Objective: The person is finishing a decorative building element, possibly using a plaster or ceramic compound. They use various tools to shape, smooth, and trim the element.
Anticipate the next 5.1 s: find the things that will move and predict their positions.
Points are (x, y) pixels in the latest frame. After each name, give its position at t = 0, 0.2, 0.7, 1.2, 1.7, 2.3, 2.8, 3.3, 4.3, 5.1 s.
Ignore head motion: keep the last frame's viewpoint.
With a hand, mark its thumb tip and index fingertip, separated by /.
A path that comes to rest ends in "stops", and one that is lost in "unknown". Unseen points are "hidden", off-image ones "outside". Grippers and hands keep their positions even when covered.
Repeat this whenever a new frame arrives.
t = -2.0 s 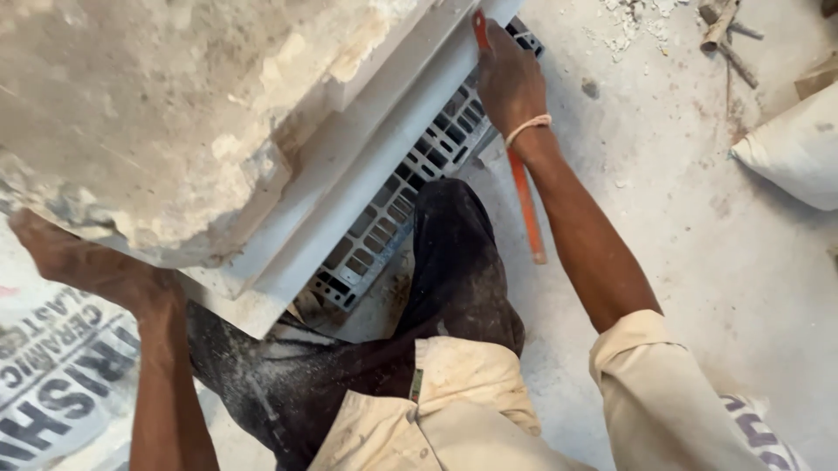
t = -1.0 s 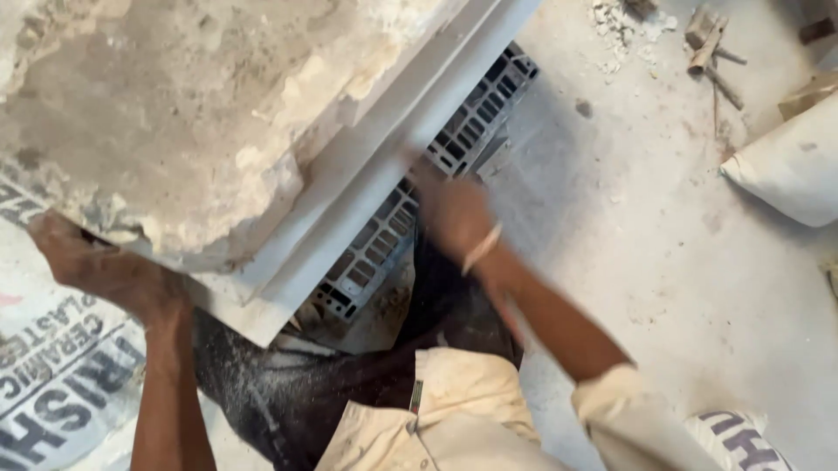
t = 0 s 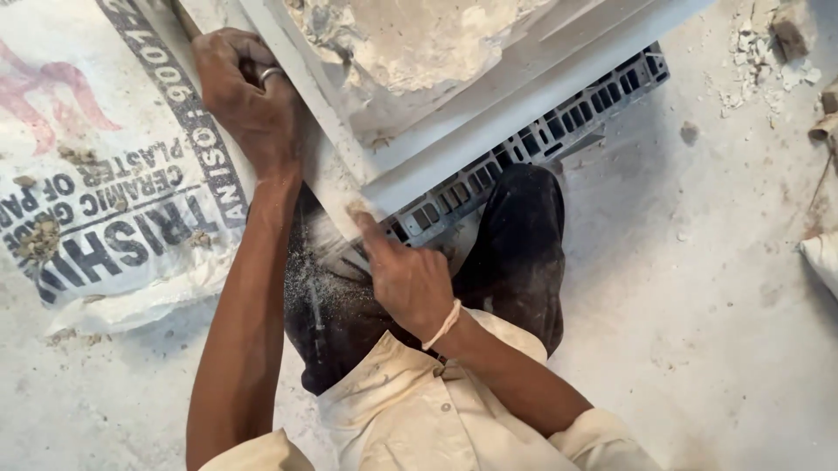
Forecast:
orange hacksaw blade: (494, 249) (487, 249) (480, 263) (451, 272) hidden hidden hidden (546, 208) (556, 215) (544, 197)
left hand: (255, 63)/(261, 58) (248, 59)/(257, 54) (255, 60)/(258, 59) (258, 67)/(257, 61) (265, 72)/(264, 66) (265, 67)/(260, 60) (260, 66)/(251, 57) (261, 63)/(261, 58) (261, 48)/(265, 48) (355, 46)/(327, 28)
right hand: (387, 242)/(375, 199) (458, 199)/(440, 146) (429, 201)/(414, 157) (409, 215)/(401, 176) (375, 259)/(357, 224) (381, 230)/(357, 193) (370, 247)/(343, 216) (495, 151)/(480, 118) (514, 139)/(517, 101) (523, 110)/(527, 59)

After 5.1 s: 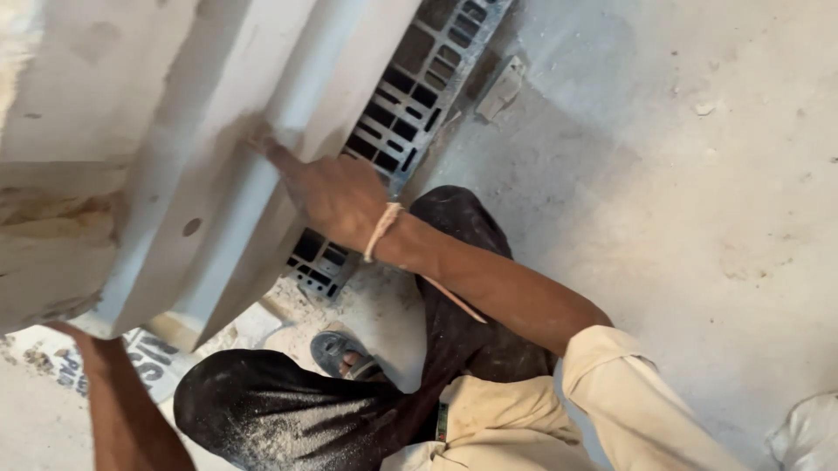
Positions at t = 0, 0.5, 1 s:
orange hacksaw blade: (373, 235) (440, 202) (544, 190)
left hand: (142, 186)/(112, 187) (125, 236)/(42, 197) (85, 251)/outside
right hand: (293, 171)/(259, 125) (361, 105)/(336, 77) (528, 87)/(528, 58)

